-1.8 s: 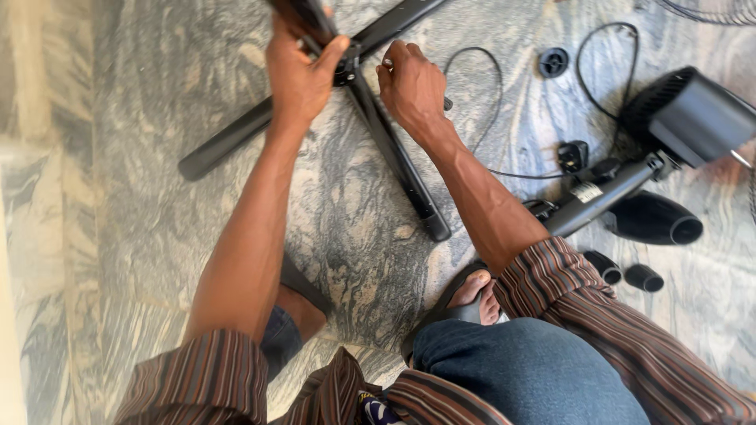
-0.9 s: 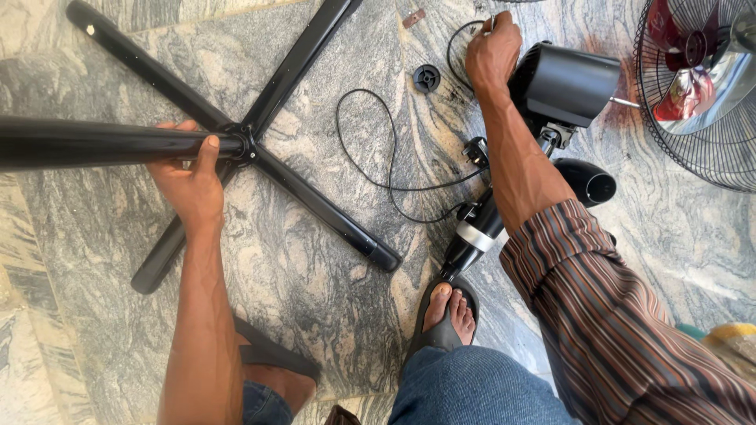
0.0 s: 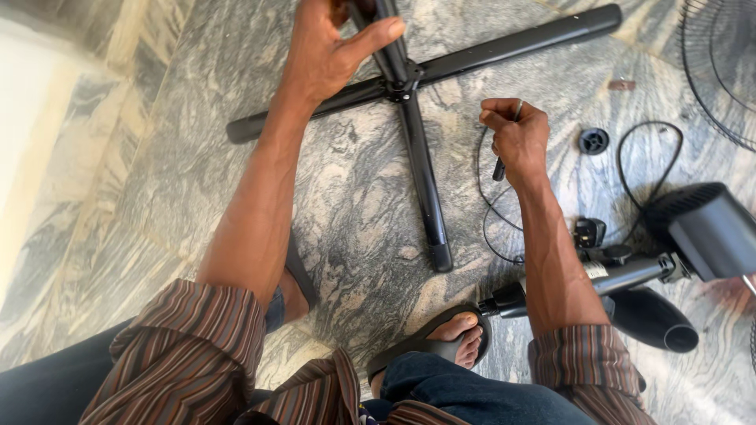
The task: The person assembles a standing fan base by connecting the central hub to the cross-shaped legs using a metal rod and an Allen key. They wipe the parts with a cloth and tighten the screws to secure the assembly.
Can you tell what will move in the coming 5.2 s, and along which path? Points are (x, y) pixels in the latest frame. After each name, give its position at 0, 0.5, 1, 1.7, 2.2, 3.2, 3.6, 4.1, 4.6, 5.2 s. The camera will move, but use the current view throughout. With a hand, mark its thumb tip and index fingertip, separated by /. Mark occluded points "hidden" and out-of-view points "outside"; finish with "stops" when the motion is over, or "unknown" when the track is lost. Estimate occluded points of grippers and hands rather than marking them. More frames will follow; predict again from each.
black cross-shaped fan base with pole: (402, 83) (371, 87) (360, 83) (366, 89) (368, 90) (415, 19) (410, 68) (394, 78) stops
black-handled screwdriver: (507, 145) (466, 89) (447, 109) (461, 110) (486, 90) (531, 54) (546, 56) (462, 115) (449, 94) (447, 95)
left hand: (396, 31)/(379, 10) (417, 25)/(396, 33) (425, 25)/(413, 27) (443, 58)/outside (437, 59)/outside unknown
right hand: (484, 114)/(484, 106) (434, 75)/(431, 68) (423, 95)/(417, 87) (436, 91)/(432, 87) (419, 158)/(441, 149) (487, 72)/(483, 50) (497, 91)/(488, 68) (439, 93)/(435, 83) (426, 101)/(426, 93) (422, 98)/(423, 91)

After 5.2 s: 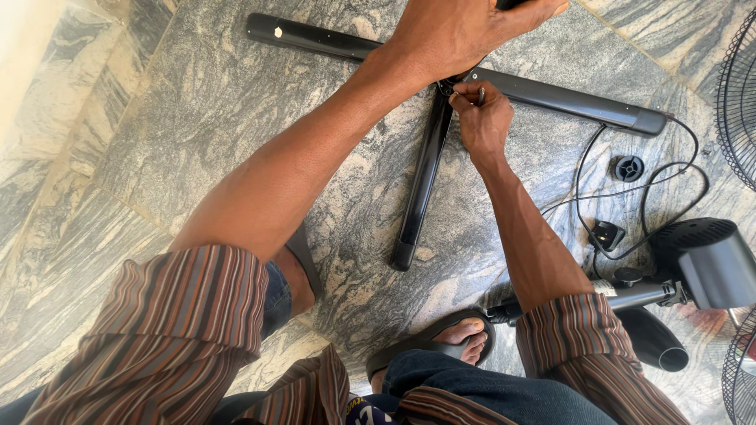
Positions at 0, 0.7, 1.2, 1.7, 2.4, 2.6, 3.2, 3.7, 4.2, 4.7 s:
black-handled screwdriver: (481, 99) (471, 97) (478, 118) (478, 118) (491, 126) (489, 118) (499, 115) (481, 104) (475, 104) (475, 102)
left hand: (554, 17)/(513, 24) (551, 21)/(512, 23) (553, 18)/(508, 26) (552, 19)/(504, 29) (549, 17)/(505, 25) (542, 16)/(507, 19) (536, 43)/(485, 33) (535, 42)/(485, 30) (536, 42)/(485, 31) (537, 43)/(490, 25)
right hand: (455, 99)/(457, 92) (449, 97)/(453, 92) (451, 95)/(456, 92) (453, 98)/(453, 89) (485, 116)/(485, 96) (497, 111)/(510, 95) (495, 118)/(499, 108) (473, 106)/(478, 99) stops

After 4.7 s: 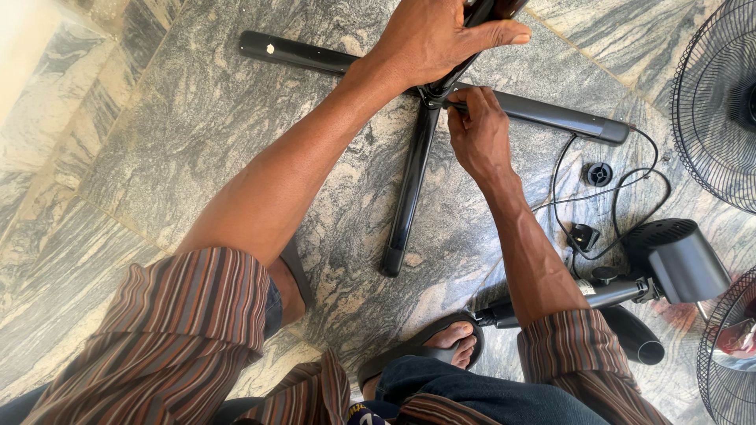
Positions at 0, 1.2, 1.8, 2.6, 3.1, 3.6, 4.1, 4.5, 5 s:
left hand: (517, 49)/(472, 33) (485, 62)/(481, 9) (486, 61)/(482, 10) (485, 58)/(486, 7) (486, 60)/(487, 5) (489, 60)/outside (490, 60)/(489, 4) (488, 61)/(487, 9) (487, 58)/(487, 11)
right hand: (454, 110)/(455, 103) (455, 107)/(457, 100) (452, 97)/(463, 87) (453, 97)/(469, 80) (450, 98)/(469, 83) (445, 99)/(459, 93) (449, 99)/(458, 91) (449, 100)/(464, 89) (450, 104)/(466, 89)

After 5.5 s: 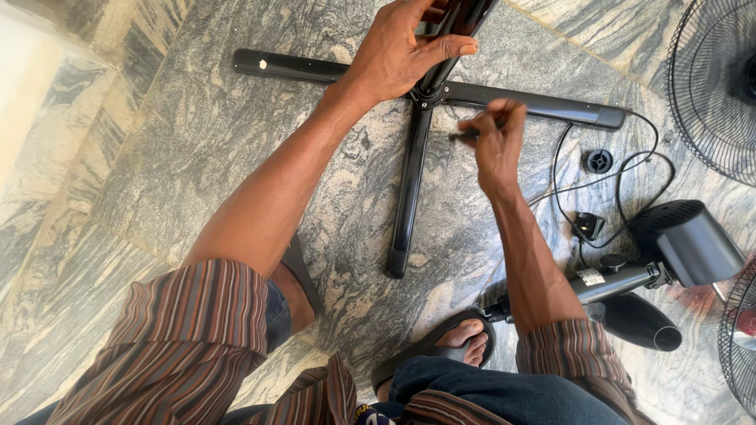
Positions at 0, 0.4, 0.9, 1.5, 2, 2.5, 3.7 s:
black cross-shaped fan base with pole: (426, 93) (428, 91) (431, 71) (439, 70) (467, 79) (464, 79) (426, 83)
black-handled screwdriver: (475, 131) hidden hidden hidden hidden hidden (494, 165)
left hand: (468, 54)/(467, 2) (472, 52)/outside (483, 14)/(449, 11) outside (513, 23)/outside (514, 24)/outside (312, 254)/(322, 231)
right hand: (484, 111)/(488, 107) (396, 187)/(434, 162) (445, 174)/(456, 139) (517, 129)/(499, 104) (570, 122)/(576, 106) (673, 155)/(667, 157) (472, 121)/(473, 114)

